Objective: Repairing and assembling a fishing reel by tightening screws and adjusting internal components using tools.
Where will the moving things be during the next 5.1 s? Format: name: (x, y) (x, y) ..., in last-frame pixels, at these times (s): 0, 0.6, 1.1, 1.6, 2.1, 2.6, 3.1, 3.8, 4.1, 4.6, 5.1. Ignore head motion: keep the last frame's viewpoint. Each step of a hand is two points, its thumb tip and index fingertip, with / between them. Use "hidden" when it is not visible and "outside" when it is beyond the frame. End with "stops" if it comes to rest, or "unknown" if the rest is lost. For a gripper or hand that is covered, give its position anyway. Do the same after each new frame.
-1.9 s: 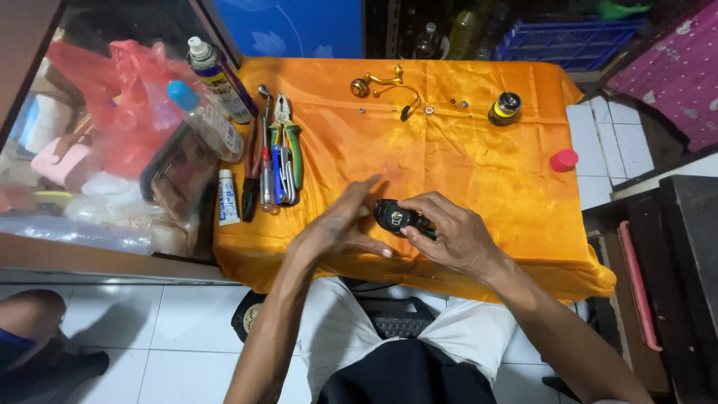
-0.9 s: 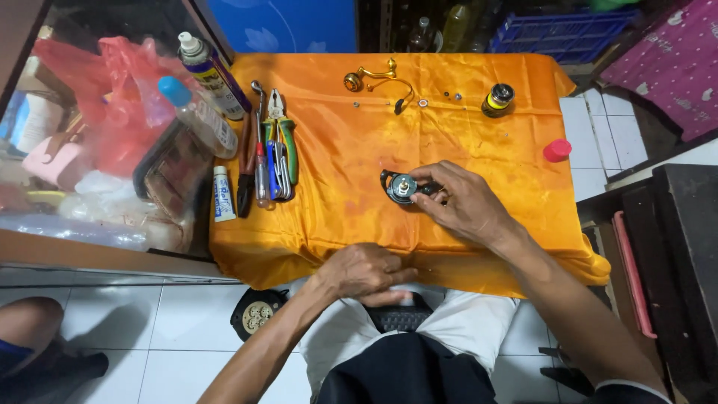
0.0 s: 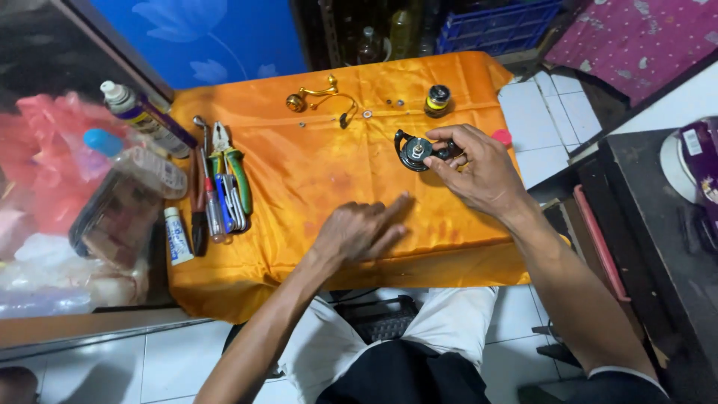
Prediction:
black fishing reel body: (420, 153) (369, 177) (356, 186) (357, 189) (356, 189) (354, 193) (354, 190) (355, 184) stops
left hand: (402, 231)/(408, 198) (344, 194)/(348, 162) (357, 195)/(360, 194) (355, 194)/(358, 196) (353, 195)/(356, 192) (354, 203)/(359, 183) (355, 198)/(357, 183) (359, 190)/(357, 184) (355, 186)/(356, 183) stops
right hand: (430, 159)/(428, 132) (382, 185)/(377, 155) (369, 195)/(363, 174) (373, 199)/(363, 175) (369, 202)/(359, 177) (366, 206)/(358, 183) (365, 204)/(360, 181) (365, 194)/(358, 177) (358, 186)/(353, 178) (356, 181)/(355, 176) (361, 181)/(353, 177)

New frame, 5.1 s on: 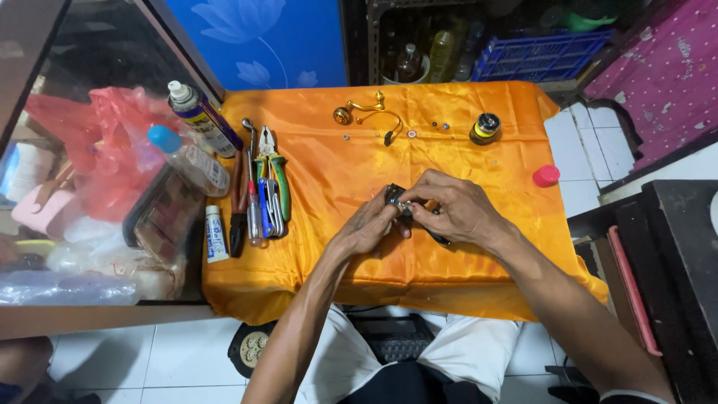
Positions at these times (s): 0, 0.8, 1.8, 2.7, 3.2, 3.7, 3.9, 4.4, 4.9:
black fishing reel body: (401, 204) (401, 206) (401, 209) (400, 206) (402, 207) (401, 205) (401, 207) (404, 208) (418, 207)
right hand: (410, 207)/(402, 201) (414, 212)/(403, 194) (415, 211)/(394, 188) (411, 213)/(397, 188) (412, 215)/(396, 189) (412, 213)/(395, 187) (415, 211)/(395, 189) (416, 214)/(402, 201) (424, 195)/(429, 196)

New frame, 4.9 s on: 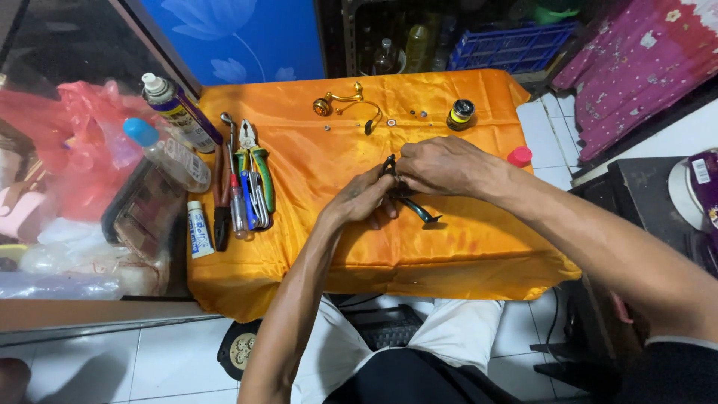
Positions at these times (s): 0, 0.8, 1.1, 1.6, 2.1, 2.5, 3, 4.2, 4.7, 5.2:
black fishing reel body: (399, 187) (397, 187) (396, 188) (398, 186) (394, 181) (395, 184) (387, 193) (377, 187) stops
left hand: (396, 178)/(397, 187) (393, 177)/(393, 190) (392, 178)/(390, 189) (397, 182)/(395, 190) (387, 180)/(385, 190) (399, 193)/(386, 190) (408, 227)/(396, 173) (392, 208)/(385, 176) stops
right hand: (404, 175)/(410, 177) (408, 178)/(402, 176) (402, 180)/(403, 175) (405, 182)/(412, 178) (402, 199)/(404, 163) (409, 198)/(402, 178) (399, 190)/(388, 170) (385, 189)/(381, 165) stops

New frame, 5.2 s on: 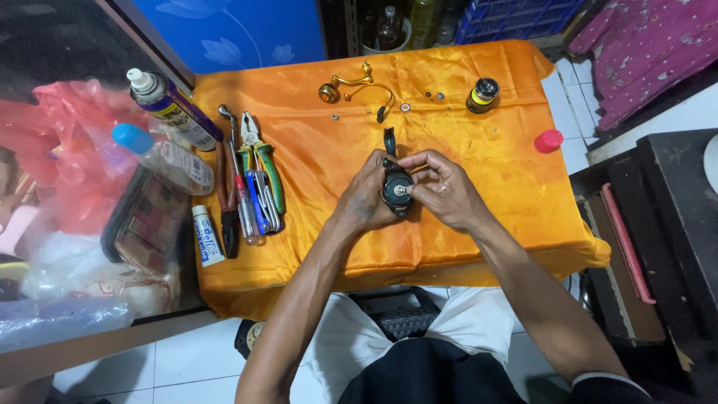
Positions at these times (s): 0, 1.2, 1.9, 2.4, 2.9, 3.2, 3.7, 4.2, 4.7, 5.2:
right hand: (407, 191)/(400, 162) (405, 190)/(401, 184) (406, 192)/(396, 181) (401, 191)/(402, 187) (412, 193)/(395, 184) (420, 198)/(421, 179) (424, 213)/(448, 213) (421, 200)/(451, 196) (442, 197)/(446, 174) (455, 199)/(451, 195)

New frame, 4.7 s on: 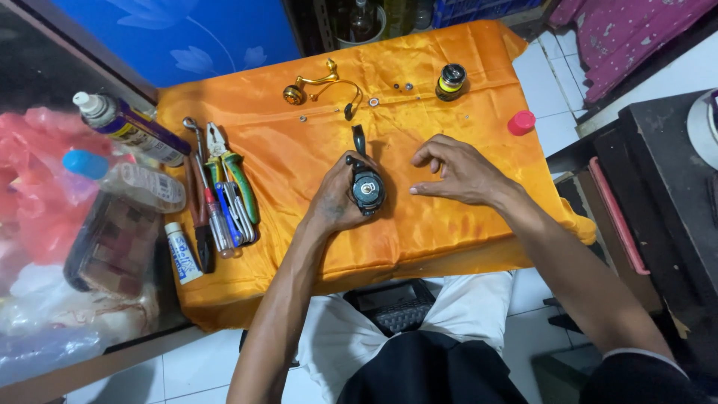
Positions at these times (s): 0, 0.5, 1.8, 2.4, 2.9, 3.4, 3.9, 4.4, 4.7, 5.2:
right hand: (415, 191)/(418, 167) (429, 191)/(425, 187) (357, 136)/(354, 137) (351, 143)/(350, 135) (353, 140)/(349, 133) (379, 165)/(374, 151) (378, 206)/(370, 187) (377, 207)/(373, 193) (376, 205)/(374, 194) (380, 194)/(371, 189)

